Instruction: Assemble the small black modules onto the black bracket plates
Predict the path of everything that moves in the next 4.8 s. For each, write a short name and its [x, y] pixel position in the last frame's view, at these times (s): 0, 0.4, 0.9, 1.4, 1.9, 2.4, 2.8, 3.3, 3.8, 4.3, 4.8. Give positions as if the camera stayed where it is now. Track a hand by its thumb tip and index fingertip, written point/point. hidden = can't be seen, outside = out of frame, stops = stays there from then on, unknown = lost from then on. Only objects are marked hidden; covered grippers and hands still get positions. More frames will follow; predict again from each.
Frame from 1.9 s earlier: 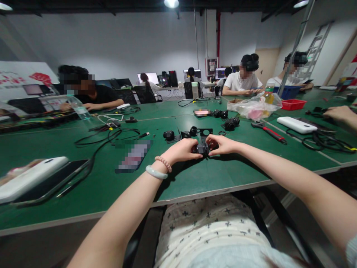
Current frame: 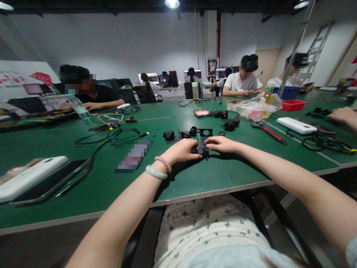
right hand: [208, 147]/[204, 146] [208, 145]/[205, 147] [207, 143]/[208, 147] [205, 141]/[207, 146] [211, 158]/[206, 145] [210, 154]/[205, 145] [208, 146]/[206, 147] [206, 142]/[208, 148] [209, 153]/[207, 145] [209, 155]/[206, 146] [208, 149]/[205, 147]

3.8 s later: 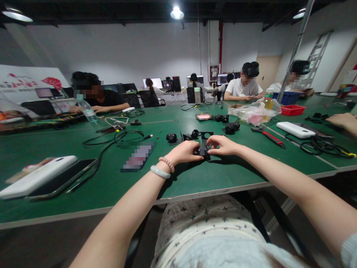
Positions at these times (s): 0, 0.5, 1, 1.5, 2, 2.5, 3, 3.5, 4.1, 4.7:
right hand: [210, 154]/[208, 147] [210, 156]/[207, 148] [209, 150]/[207, 149] [209, 148]/[208, 151] [209, 145]/[213, 151] [211, 157]/[208, 147] [211, 158]/[208, 147] [211, 156]/[208, 147] [210, 152]/[209, 150] [210, 148]/[213, 153]

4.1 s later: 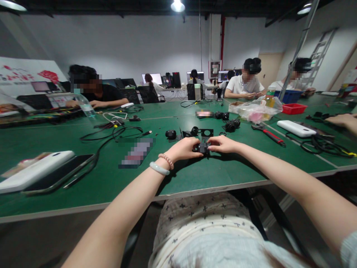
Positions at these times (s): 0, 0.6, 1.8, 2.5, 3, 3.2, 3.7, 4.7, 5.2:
left hand: [202, 155]/[200, 148] [203, 155]/[201, 149] [203, 155]/[200, 149] [206, 154]/[207, 145] [206, 151]/[207, 142] [206, 151]/[208, 141] [210, 152]/[210, 141] stops

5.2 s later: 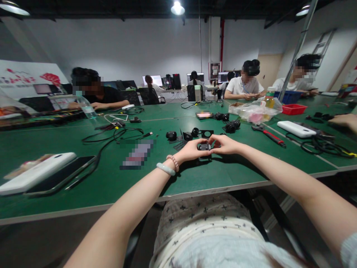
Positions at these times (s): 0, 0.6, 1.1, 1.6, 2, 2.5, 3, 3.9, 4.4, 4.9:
right hand: [211, 153]/[209, 145] [210, 147]/[211, 149] [210, 145]/[214, 151] [210, 144]/[213, 149] [211, 153]/[208, 145] [210, 153]/[208, 145] [213, 157]/[208, 145] [212, 156]/[209, 145] [212, 158]/[209, 147] [213, 159]/[211, 152]

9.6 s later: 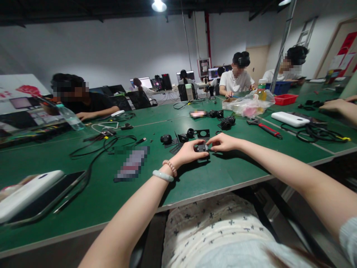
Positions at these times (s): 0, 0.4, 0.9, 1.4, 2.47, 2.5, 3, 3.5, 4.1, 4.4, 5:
right hand: [213, 150]/[207, 147] [213, 151]/[207, 149] [213, 146]/[209, 146] [213, 147]/[207, 145] [214, 152]/[210, 152] [214, 153]/[210, 152] [213, 144]/[207, 144] [213, 146]/[207, 145] [213, 149]/[207, 147] [213, 150]/[208, 148] [211, 156]/[211, 153]

